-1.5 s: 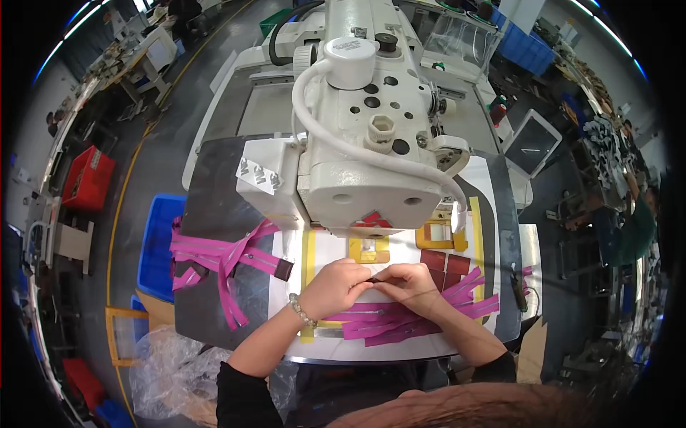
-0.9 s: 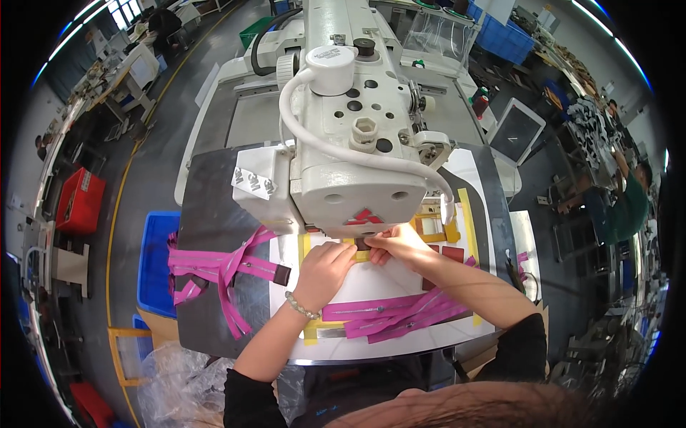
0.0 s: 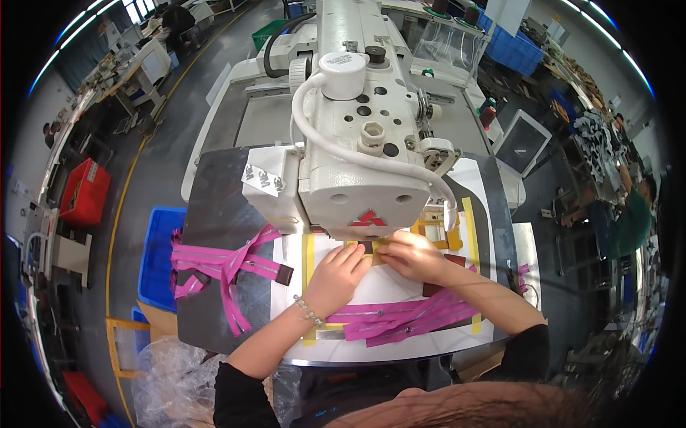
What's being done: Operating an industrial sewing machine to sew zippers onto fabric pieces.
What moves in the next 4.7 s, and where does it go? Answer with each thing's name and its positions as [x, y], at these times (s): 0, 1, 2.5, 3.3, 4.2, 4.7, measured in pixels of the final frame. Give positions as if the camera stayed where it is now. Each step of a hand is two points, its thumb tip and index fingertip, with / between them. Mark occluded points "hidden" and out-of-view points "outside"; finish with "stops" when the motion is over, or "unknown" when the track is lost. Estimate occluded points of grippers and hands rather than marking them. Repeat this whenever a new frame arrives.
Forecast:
pink zipper: [418, 308] [418, 308] [397, 292] [406, 250] [472, 254] [475, 246]
left hand: [358, 271]/[365, 258] [351, 267]/[351, 260] [369, 301]/[365, 296] [382, 300]/[381, 265] [382, 307]/[385, 276] [384, 312]/[383, 279]
right hand: [386, 258]/[385, 252] [390, 269]/[379, 260] [415, 286]/[418, 286] [413, 243]/[419, 237] [408, 258]/[398, 248] [414, 267]/[404, 258]

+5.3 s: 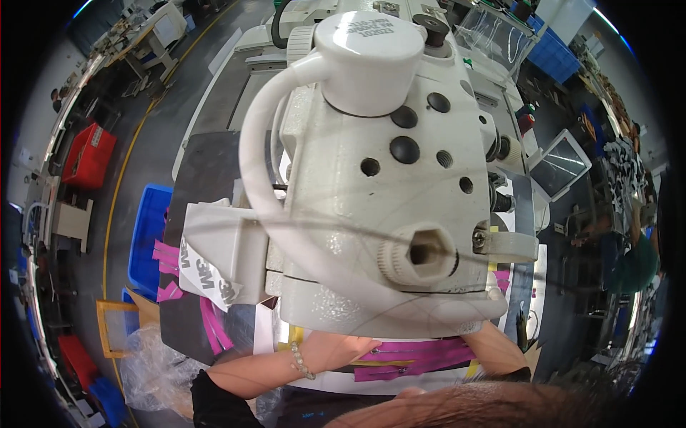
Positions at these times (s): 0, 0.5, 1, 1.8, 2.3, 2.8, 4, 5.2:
pink zipper: [501, 280] [501, 277] [485, 281] [462, 279] [465, 279] [490, 279] hidden [438, 357]
left hand: [376, 344]/[376, 328] [374, 343]/[380, 320] [368, 340]/[376, 316] [369, 343]/[376, 317] [373, 340]/[380, 314] [375, 339]/[383, 312] [375, 339]/[386, 315] [436, 371]/[443, 356]
right hand: [417, 299]/[408, 282] [417, 298]/[407, 283] [396, 303]/[386, 286] [371, 304]/[371, 289] [384, 299]/[375, 283] [415, 292]/[403, 280] [425, 302]/[423, 279] [444, 377]/[446, 375]

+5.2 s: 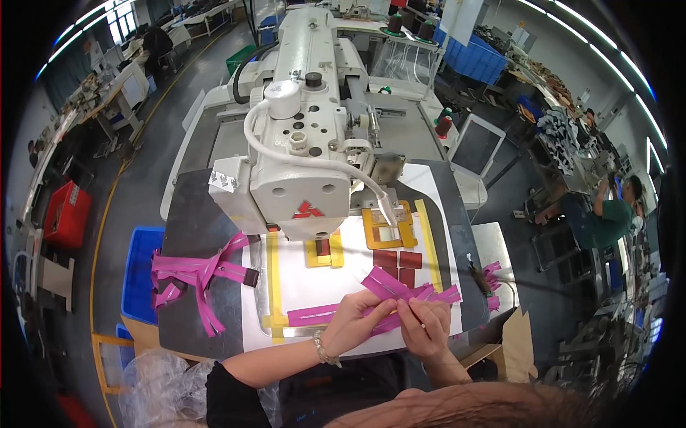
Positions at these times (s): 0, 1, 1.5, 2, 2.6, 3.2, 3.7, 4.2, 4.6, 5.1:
pink zipper: [391, 294] [336, 402] [398, 369] [395, 372] stops
dark thread snips: [479, 279] [471, 273] [484, 327] [418, 376] [411, 378] stops
left hand: [393, 307]/[399, 298] [347, 413]/[345, 418] [406, 366]/[400, 377] [405, 365]/[404, 368] [401, 364]/[398, 366] [401, 365]/[398, 367] unknown
right hand: [404, 313]/[401, 303] [466, 283]/[479, 273] [481, 330]/[477, 316] [416, 371]/[403, 357] [408, 373]/[398, 359] stops

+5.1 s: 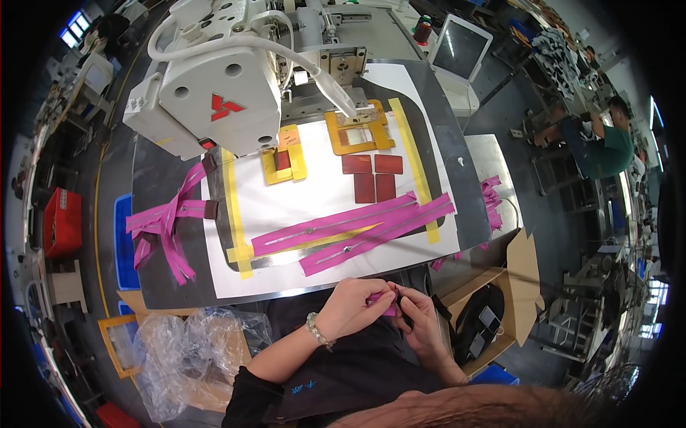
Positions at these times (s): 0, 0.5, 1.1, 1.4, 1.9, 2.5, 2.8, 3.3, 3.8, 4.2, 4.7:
pink zipper: [386, 304] [394, 309] [418, 318] [439, 325] [489, 283] [475, 266] [466, 265] [483, 262] stops
dark thread snips: [404, 310] [427, 267] [415, 230] stops
left hand: [391, 294]/[389, 297] [394, 299]/[396, 300] [378, 309]/[380, 305] [399, 320]/[404, 316] [400, 306]/[413, 286] [360, 289]/[365, 274] [336, 279]/[343, 265] [311, 261]/[314, 249] [317, 258]/[322, 247] [321, 261]/[323, 252] [315, 257]/[319, 253]
right hand: [401, 299]/[389, 284] [419, 271]/[434, 239] [385, 299]/[382, 269] [374, 317]/[380, 296] [458, 278]/[445, 274] [480, 242]/[489, 240] [480, 223]/[487, 233] [451, 251]/[449, 224] [448, 251]/[446, 239] [448, 251]/[446, 236] [461, 234]/[458, 221]

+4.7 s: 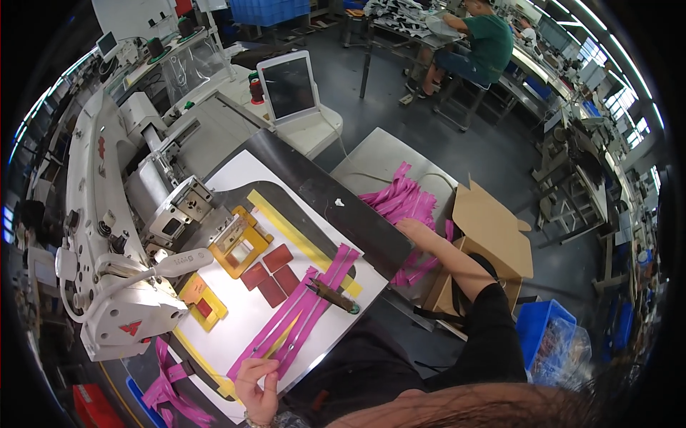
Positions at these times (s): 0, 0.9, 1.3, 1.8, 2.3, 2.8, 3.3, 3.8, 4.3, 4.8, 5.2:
bunch of pink zippers: [400, 205] [424, 109] [234, 212] [200, 231] [200, 225] [181, 237] stops
pink zipper: hidden hidden hidden hidden hidden [223, 236] [230, 290] [228, 292] [228, 292] [246, 305] [234, 290]
left hand: [271, 367]/[271, 363] [259, 370]/[256, 363] [270, 359]/[270, 349] [259, 348]/[253, 336] [243, 342]/[237, 333] [234, 341]/[228, 332] [237, 340]/[230, 330] [241, 342]/[233, 331] [241, 341]/[233, 330] [254, 336]/[244, 320] [244, 332]/[239, 322]
right hand: [405, 240]/[394, 231] [429, 108]/[425, 91] [224, 224]/[218, 217] [233, 239]/[207, 213] [246, 223]/[241, 215] [234, 225]/[230, 222] [226, 282]/[227, 278] [207, 276]/[205, 264] [242, 301]/[209, 280] [256, 291]/[247, 300] [242, 290]/[231, 288]

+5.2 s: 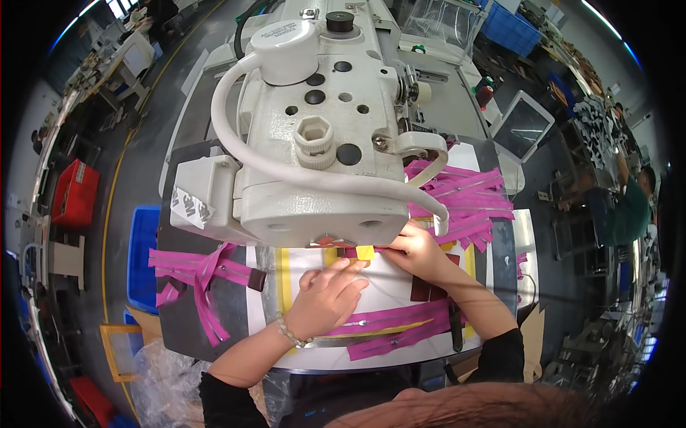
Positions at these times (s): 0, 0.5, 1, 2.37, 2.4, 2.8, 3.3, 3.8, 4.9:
pink zipper: [381, 249] [446, 246] hidden hidden hidden hidden hidden hidden hidden
left hand: [353, 293]/[361, 282] [358, 302]/[364, 291] [362, 310]/[368, 290] [365, 316]/[368, 289] [365, 316]/[368, 289] [365, 316]/[369, 288] [363, 318]/[367, 292] [364, 327]/[369, 304] [359, 325]/[360, 303]
right hand: [385, 254]/[379, 245] [382, 254]/[381, 247] [391, 257]/[388, 251] [405, 251]/[399, 247] [405, 252]/[398, 247] [409, 250]/[399, 247] [388, 262]/[381, 250] [391, 267]/[375, 257] [394, 269]/[382, 251]

